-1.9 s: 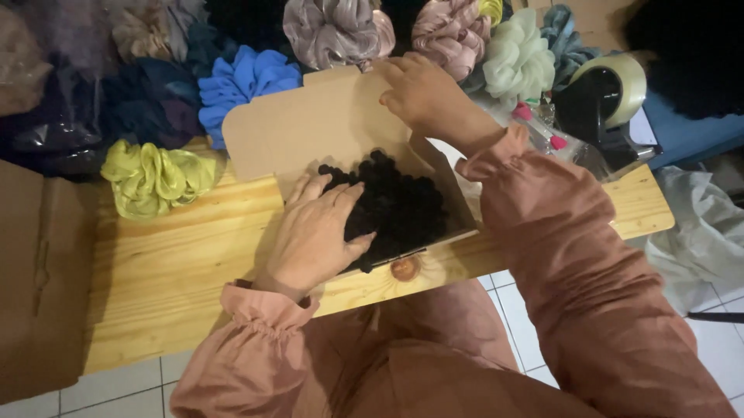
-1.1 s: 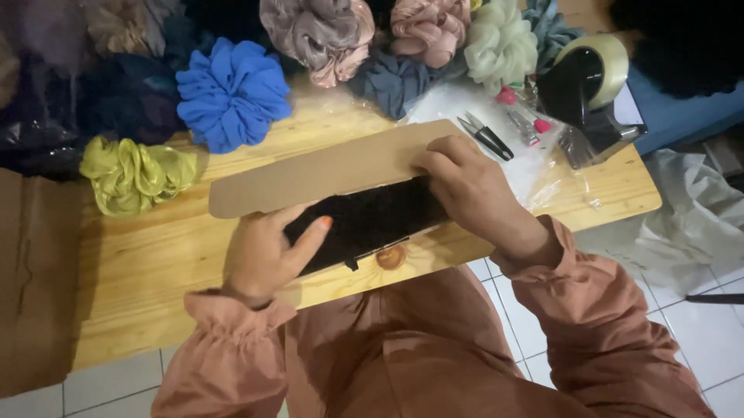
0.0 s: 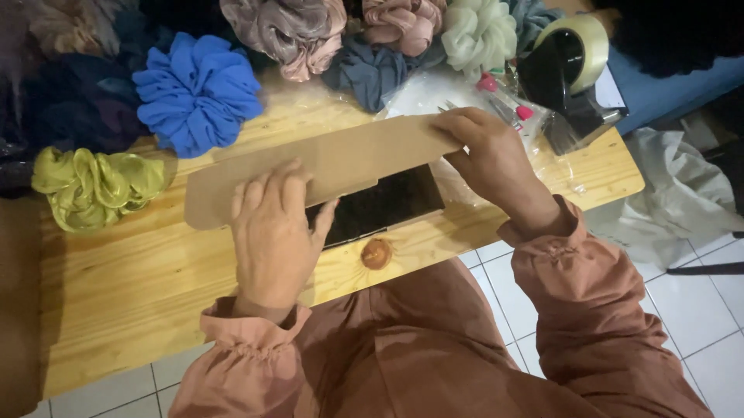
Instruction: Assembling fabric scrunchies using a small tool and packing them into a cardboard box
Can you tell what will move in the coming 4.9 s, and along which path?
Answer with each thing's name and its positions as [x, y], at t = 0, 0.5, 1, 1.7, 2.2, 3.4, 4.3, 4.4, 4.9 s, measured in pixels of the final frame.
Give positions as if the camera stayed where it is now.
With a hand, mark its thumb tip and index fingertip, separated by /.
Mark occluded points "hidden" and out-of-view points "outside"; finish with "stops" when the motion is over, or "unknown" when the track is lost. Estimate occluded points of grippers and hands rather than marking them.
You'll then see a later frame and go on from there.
brown cardboard mailer box: [339, 183] [335, 182] [327, 165] [324, 163] [323, 187] [301, 230] [305, 222] stops
black ruffled scrunchie: [374, 207] [374, 207] [326, 194] [328, 189] [371, 220] [302, 241] [308, 227] [309, 227] [311, 222]
left hand: [332, 198]/[307, 180] [339, 197]/[306, 145] [342, 201]/[371, 176] [337, 197]/[369, 176] [353, 210]/[355, 200] [264, 252]/[256, 249] [256, 248]/[234, 227] [257, 249]/[236, 229] [258, 248]/[240, 235]
right hand: [439, 142]/[434, 119] [422, 117]/[429, 116] [438, 106]/[437, 111] [424, 99]/[413, 86] [423, 190]/[424, 169] [182, 256]/[189, 189] [192, 171]/[181, 184] [194, 167]/[182, 183] [199, 170]/[178, 181]

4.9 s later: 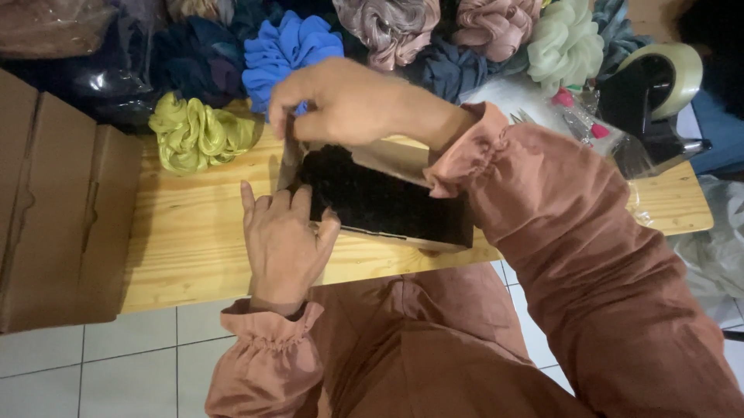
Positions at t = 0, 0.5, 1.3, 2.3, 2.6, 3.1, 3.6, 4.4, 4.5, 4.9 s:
brown cardboard mailer box: [374, 192] [375, 189] [412, 169] [407, 165] [413, 163] [408, 167] [406, 166] stops
left hand: [326, 213]/[309, 199] [301, 226]/[254, 185] [352, 206]/[330, 190] [366, 204]/[331, 183] [361, 207]/[328, 184] [359, 216]/[330, 189] [354, 220]/[329, 187] [353, 216]/[330, 184] stops
right hand: [300, 128]/[278, 135] [315, 221]/[283, 180] [445, 249]/[444, 231] [422, 230]/[438, 194] [451, 224]/[456, 207] [437, 198]/[439, 186] [435, 196]/[438, 185] [446, 189]/[441, 181] stops

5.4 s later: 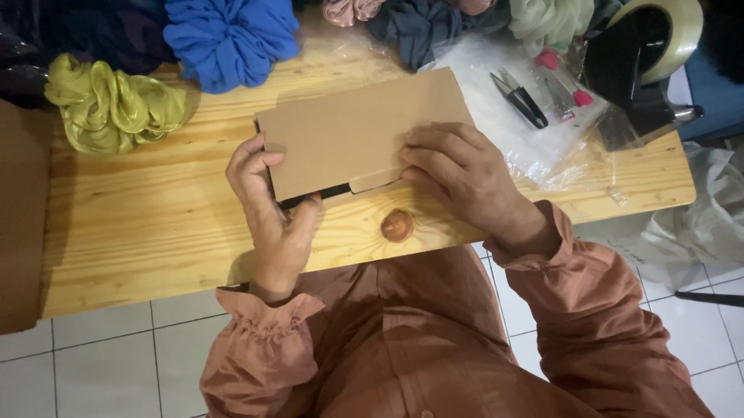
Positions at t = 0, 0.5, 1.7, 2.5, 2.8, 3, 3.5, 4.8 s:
brown cardboard mailer box: [363, 136] [365, 136] [362, 135] [368, 131] [335, 165] [241, 229] [115, 342] [95, 202]
yellow-green satin scrunchie: [114, 104] [114, 104] [114, 104] [114, 104] [114, 104] [114, 104] [94, 110] outside
left hand: [311, 199]/[278, 161] [312, 197]/[278, 163] [328, 198]/[320, 189] [325, 211]/[262, 107] [316, 261]/[242, 191] [228, 341]/[114, 317] outside [143, 293]/[10, 325]
right hand: [403, 165]/[403, 153] [404, 175]/[404, 166] [395, 197]/[405, 138] [438, 170]/[447, 124] [426, 186]/[417, 139] [374, 169]/[346, 129] [158, 152]/[108, 145] [174, 237]/[126, 168]

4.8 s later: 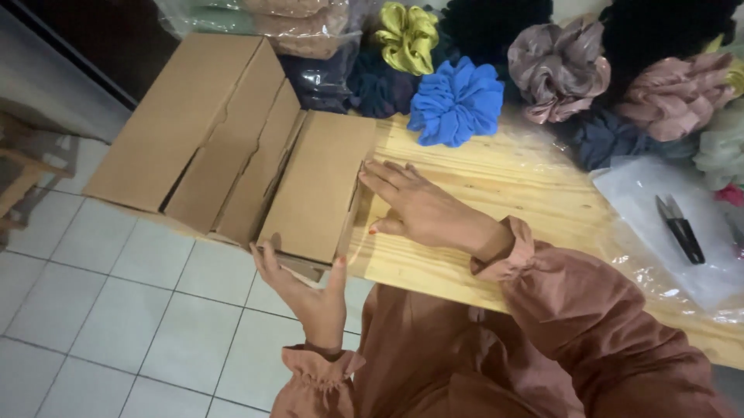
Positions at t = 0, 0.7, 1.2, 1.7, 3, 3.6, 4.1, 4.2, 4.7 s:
black thread snips: [681, 230] [681, 230] [681, 230] [670, 214] hidden hidden [663, 206] [676, 200] [643, 130]
black ruffled scrunchie: [663, 29] [663, 29] [663, 29] [663, 29] outside [606, 179] [524, 156] [534, 149] [539, 134]
left hand: [339, 258]/[266, 243] [209, 195]/[182, 186] unknown
right hand: [371, 227]/[361, 172] [386, 226]/[368, 184] [468, 240]/[464, 196] [659, 231]/[669, 216] outside [707, 114]/[681, 109] [638, 211]/[631, 202] [654, 198]/[646, 197] [642, 134]/[601, 134]

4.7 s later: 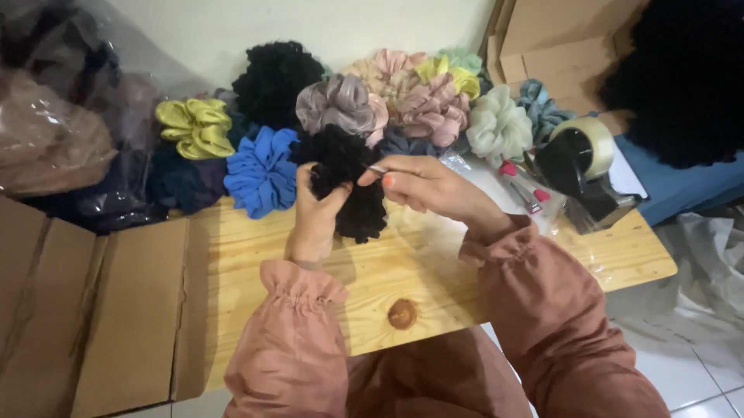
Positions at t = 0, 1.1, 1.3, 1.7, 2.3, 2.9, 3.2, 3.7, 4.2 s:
black thread snips: [384, 172] [378, 185] [378, 185] [381, 186] [389, 183] [381, 189] [380, 190] [391, 177] [389, 185]
black ruffled scrunchie: [344, 181] [353, 186] [351, 187] [353, 188] [356, 188] [354, 182] [356, 183] [356, 186] [366, 191]
left hand: [352, 183]/[329, 168] [352, 181]/[350, 176] [350, 181]/[348, 174] [346, 187]/[344, 176] [354, 188]/[350, 186] [368, 202]/[353, 179] [367, 203]/[353, 178] [358, 205]/[342, 181] [355, 187]/[348, 184]
right hand: [389, 173]/[368, 177] [387, 186]/[366, 180] [386, 188]/[368, 179] [393, 186]/[375, 183] [399, 184]/[375, 180] [390, 189]/[370, 186] [391, 189]/[373, 188] [399, 182]/[380, 172] [397, 190]/[374, 189]

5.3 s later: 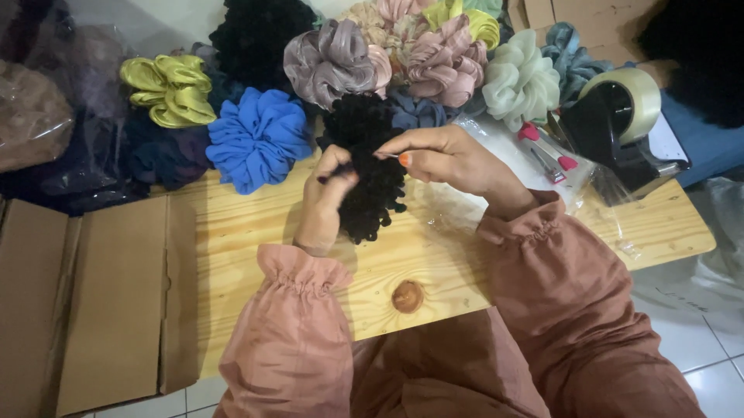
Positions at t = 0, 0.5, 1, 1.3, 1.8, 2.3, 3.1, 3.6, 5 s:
black thread snips: [395, 156] [395, 158] [395, 152] [404, 140] [405, 139] [395, 158] [398, 152] [396, 152] [392, 142]
left hand: [348, 168]/[350, 156] [373, 183]/[360, 179] [367, 180]/[348, 157] [372, 183]/[379, 158] [368, 187]/[376, 169] [374, 168]/[359, 165] [366, 179]/[357, 166] [370, 180]/[361, 179] [370, 176]/[335, 139]
right hand: [406, 159]/[382, 155] [406, 161]/[380, 156] [404, 151]/[381, 149] [410, 144]/[386, 134] [408, 142]/[392, 142] [409, 156]/[385, 146] [411, 152]/[386, 149] [410, 153]/[384, 146] [404, 140]/[380, 138]

